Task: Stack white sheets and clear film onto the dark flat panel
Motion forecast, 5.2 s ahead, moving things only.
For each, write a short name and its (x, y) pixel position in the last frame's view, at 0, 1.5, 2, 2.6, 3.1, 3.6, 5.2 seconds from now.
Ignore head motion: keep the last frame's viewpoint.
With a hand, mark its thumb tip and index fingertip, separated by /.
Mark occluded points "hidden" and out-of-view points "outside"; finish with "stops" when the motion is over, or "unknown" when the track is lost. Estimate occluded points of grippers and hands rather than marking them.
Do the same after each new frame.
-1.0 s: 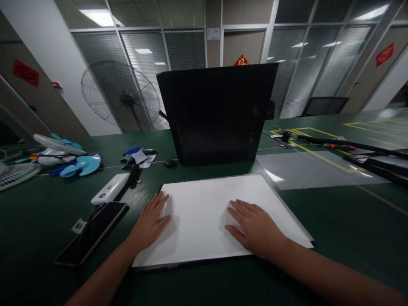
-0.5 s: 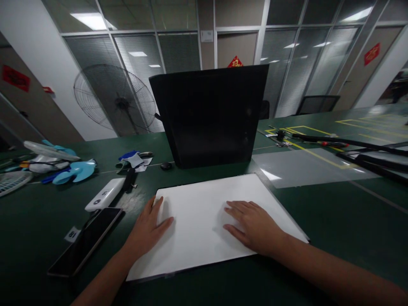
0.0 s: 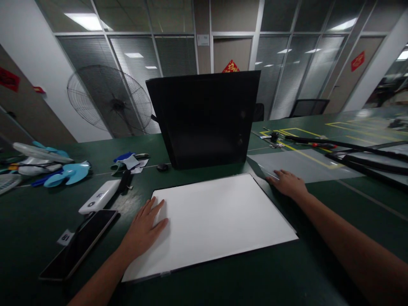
dark flat panel: (207, 222) (207, 222) (207, 222) (207, 222) (207, 222) (211, 219) (319, 220)
clear glossy film: (300, 166) (225, 215) (209, 221) (207, 221) (207, 221) (213, 215) (339, 206)
opaque white sheet: (207, 221) (207, 221) (207, 221) (207, 221) (207, 221) (211, 216) (338, 199)
left hand: (166, 218)/(163, 202) (167, 216)/(161, 200) (164, 218)/(161, 202) (163, 219)/(162, 202) (168, 220)/(161, 203) (166, 219)/(160, 202) (290, 211)/(296, 205)
right hand: (270, 177)/(276, 173) (221, 232)/(218, 217) (218, 270)/(207, 227) (223, 224)/(222, 201) (251, 182)/(255, 183) (259, 176)/(255, 170) (340, 240)/(320, 211)

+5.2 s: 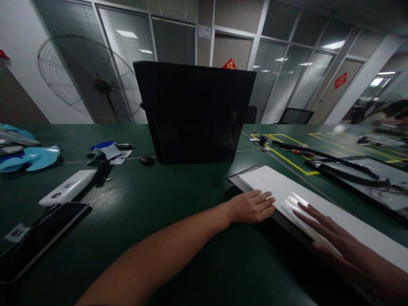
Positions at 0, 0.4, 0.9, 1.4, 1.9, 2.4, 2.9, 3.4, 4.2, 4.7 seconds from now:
dark flat panel: (293, 223) (293, 223) (217, 210) (207, 203) (202, 202) (202, 202) (202, 202) (202, 202) hidden hidden
clear glossy film: (312, 211) (311, 197) (291, 174) (292, 176) (263, 194) (207, 201) (203, 201) (203, 201) hidden hidden
translucent white sheet: hidden hidden hidden hidden (295, 181) (295, 181) (295, 181) (291, 183) (208, 202) (204, 202)
opaque white sheet: (316, 208) (306, 195) (289, 177) (286, 186) stops
left hand: (269, 213)/(274, 208) (264, 213)/(270, 209) (179, 235)/(189, 220) (181, 243)/(185, 219) (160, 222)/(168, 200) (152, 229)/(155, 204) (148, 227)/(152, 207) (151, 227)/(154, 205) (149, 221)/(144, 197) (144, 217)/(150, 201)
right hand: (309, 242)/(295, 214) (295, 201)/(285, 190) (284, 184)/(280, 178) (283, 184)/(286, 179) (274, 216)/(273, 206) (207, 231)/(202, 207) (270, 180)/(278, 175) (277, 178)/(284, 179) (200, 247)/(193, 222) (267, 178)/(272, 170)

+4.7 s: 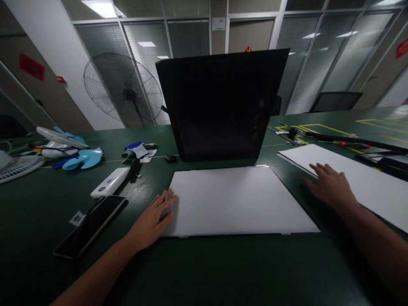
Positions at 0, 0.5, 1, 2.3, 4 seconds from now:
opaque white sheet: (347, 177) (355, 186) hidden (231, 205) (230, 202)
translucent white sheet: hidden hidden hidden (353, 190) (320, 176)
right hand: (304, 176)/(311, 166) (316, 181)/(316, 178) unknown

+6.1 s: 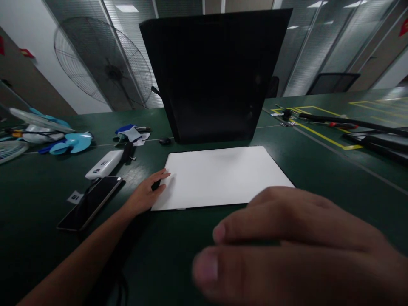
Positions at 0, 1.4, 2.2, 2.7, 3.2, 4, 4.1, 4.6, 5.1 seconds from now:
dark flat panel: hidden (224, 200) (228, 189) (282, 190) (354, 192) (333, 171) (336, 171) (298, 203) (210, 184)
opaque white sheet: (223, 177) (220, 173) (222, 169) (284, 175) outside (380, 150) (367, 154) (356, 156) (336, 159)
clear glossy film: (223, 177) (223, 173) (225, 169) (284, 174) (365, 181) (339, 158) (337, 159) (326, 156) (315, 152)
left hand: (166, 185)/(170, 175) (153, 189)/(165, 175) (160, 194)/(170, 175) (170, 190)/(174, 174) (274, 192)/(299, 180) (316, 166)/(313, 167) (320, 170)/(318, 169) (240, 210)/(253, 205) (185, 224)/(205, 209)

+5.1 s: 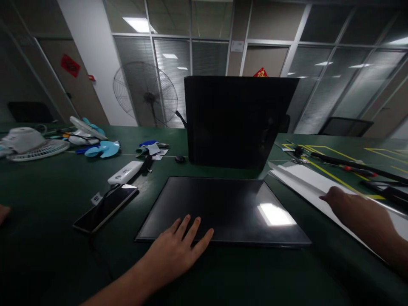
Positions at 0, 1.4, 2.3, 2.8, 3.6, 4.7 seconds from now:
translucent white sheet: hidden hidden (331, 200) (331, 200) (331, 200) (343, 205)
opaque white sheet: (338, 197) (338, 197) (231, 208) (221, 212) stops
translucent white sheet: hidden (221, 211) (160, 208) (160, 208) hidden hidden
left hand: (191, 246)/(212, 234) (201, 246)/(207, 225) (192, 238)/(203, 233) (178, 206)/(172, 193) stops

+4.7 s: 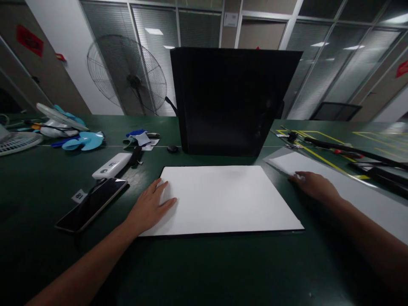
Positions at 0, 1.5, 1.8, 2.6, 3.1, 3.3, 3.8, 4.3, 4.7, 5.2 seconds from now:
clear glossy film: hidden (336, 183) (336, 183) (336, 183) (336, 183) (337, 183) (345, 192) (296, 204) (227, 202) (215, 200)
translucent white sheet: (338, 187) (220, 200) (220, 199) (219, 198) (219, 200) (217, 200) (217, 200) (217, 200) hidden hidden
left hand: (174, 198)/(167, 183) (166, 195)/(164, 183) (165, 195)/(165, 184) (168, 196)/(172, 185) (170, 197)/(171, 185) (170, 197)/(170, 185) (171, 198)/(171, 185) (169, 197)/(170, 186) stops
right hand: (293, 175)/(297, 176) (186, 238)/(180, 224) (189, 239)/(180, 226) (255, 171)/(254, 164) (260, 170)/(257, 163) (278, 174)/(276, 165) (303, 180)/(305, 176) (274, 192)/(271, 188) (211, 231)/(208, 209) (250, 194)/(261, 174)

